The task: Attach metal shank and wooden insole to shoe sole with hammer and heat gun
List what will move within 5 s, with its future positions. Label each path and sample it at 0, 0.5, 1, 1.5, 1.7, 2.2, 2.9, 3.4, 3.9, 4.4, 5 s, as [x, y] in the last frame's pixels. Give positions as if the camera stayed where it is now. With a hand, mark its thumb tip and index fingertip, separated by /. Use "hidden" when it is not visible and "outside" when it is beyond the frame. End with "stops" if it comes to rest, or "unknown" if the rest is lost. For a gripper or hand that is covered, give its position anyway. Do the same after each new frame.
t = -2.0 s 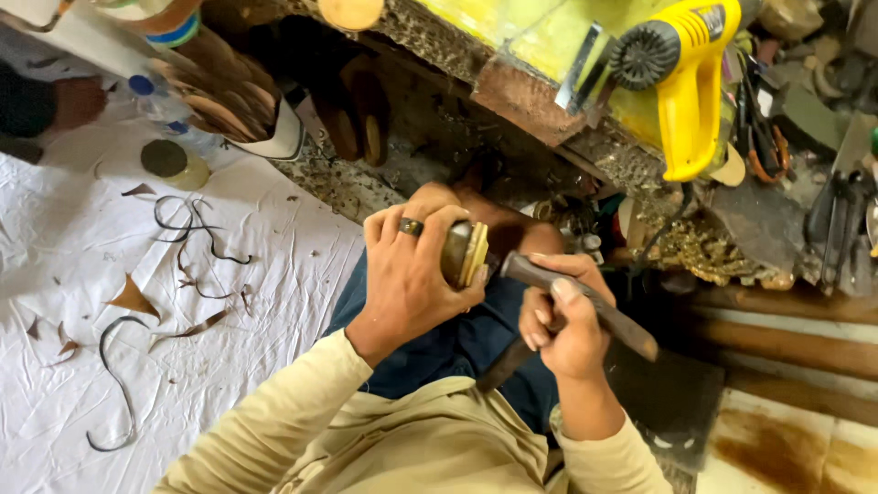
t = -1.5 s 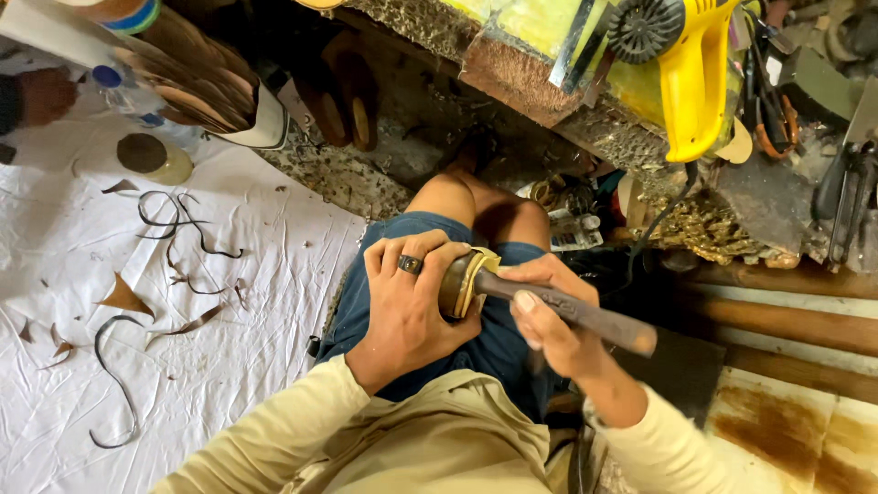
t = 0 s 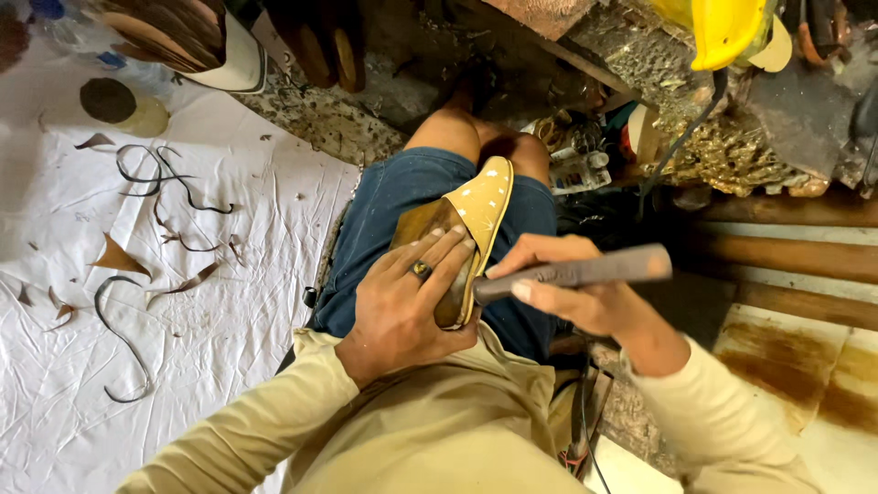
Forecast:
yellow patterned shoe on wooden last: [460, 239] [471, 238] [454, 231] [465, 249] [467, 268] [498, 232] [494, 221] [495, 223] [497, 225] [496, 219] [496, 229]
cobbler's hammer: [568, 277] [570, 313] [561, 288] [563, 298] [565, 319] [592, 323] [606, 294] [594, 280] [598, 320] [593, 275] [680, 233]
left hand: [474, 308]/[476, 243] [476, 311]/[477, 247] [463, 306]/[467, 250] [475, 352]/[456, 264] [412, 316]/[385, 263] [481, 296]/[449, 268] [501, 280]/[456, 254] [485, 289]/[451, 253] [498, 285]/[457, 256] [506, 275]/[460, 253] [494, 288]/[458, 259]
right hand: [521, 287]/[497, 271] [537, 300]/[520, 273] [516, 283]/[496, 267] [533, 293]/[510, 290] [538, 310]/[514, 302] [574, 307]/[547, 297] [574, 281]/[553, 287] [553, 273]/[545, 285] [580, 300]/[560, 290] [580, 249]/[561, 241] [648, 194]/[620, 183]

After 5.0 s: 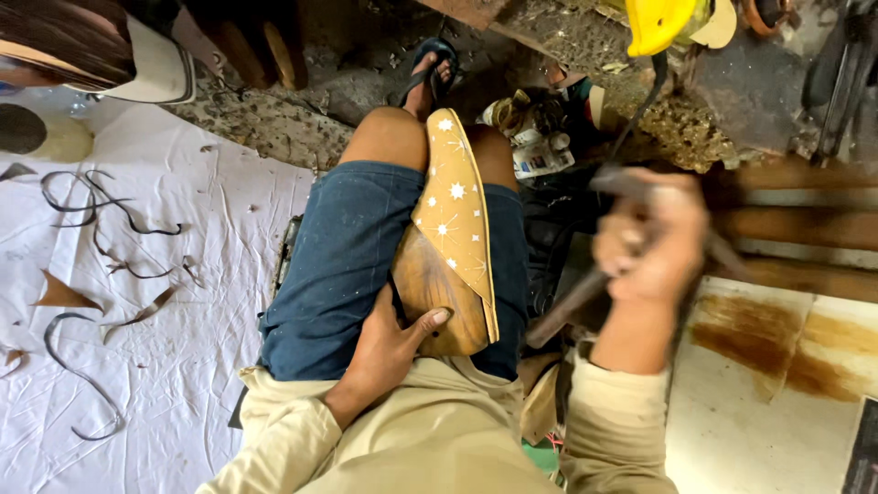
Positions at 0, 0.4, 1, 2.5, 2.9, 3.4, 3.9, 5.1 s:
yellow patterned shoe on wooden last: [446, 239] [447, 236] [486, 244] [448, 208] [449, 214] [450, 224] [446, 228] [478, 239]
cobbler's hammer: [631, 236] [581, 277] [565, 298] [645, 241] [547, 264] [556, 373] [490, 221] [612, 299]
left hand: [447, 305]/[411, 272] [444, 307]/[418, 267] [457, 299]/[439, 216] [445, 161]/[449, 141] [447, 157]/[450, 137] [449, 170]/[451, 144] [423, 154]/[468, 140] [514, 199]/[512, 193]
right hand: [595, 195]/[566, 185] [573, 248]/[561, 236] [545, 296]/[552, 291] [599, 262]/[596, 260] [514, 281]/[527, 292] [489, 317]/[505, 349] [473, 254]/[491, 242] [600, 295]/[591, 301]

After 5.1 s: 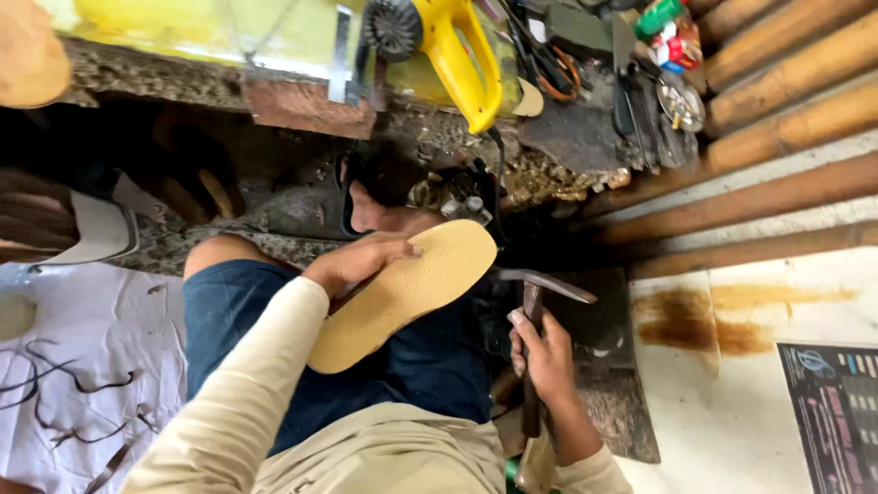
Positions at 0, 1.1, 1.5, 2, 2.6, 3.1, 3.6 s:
yellow patterned shoe on wooden last: [405, 292] [415, 293] [420, 298] [417, 297] [414, 294] [382, 258] [365, 275]
cobbler's hammer: [532, 313] [590, 248] [604, 325] [690, 360] [611, 319] [486, 307] [400, 273]
left hand: [422, 251]/[425, 249] [437, 299]/[416, 265] [442, 294]/[419, 258] [435, 289]/[415, 259] [436, 290]/[417, 257] [389, 231]/[354, 217] [309, 220]/[351, 202]
right hand: [521, 313]/[517, 321] [558, 269]/[540, 284] [545, 314]/[551, 309] [721, 368]/[694, 343] [558, 320]/[555, 308] [470, 325]/[471, 327] [417, 286]/[430, 268]

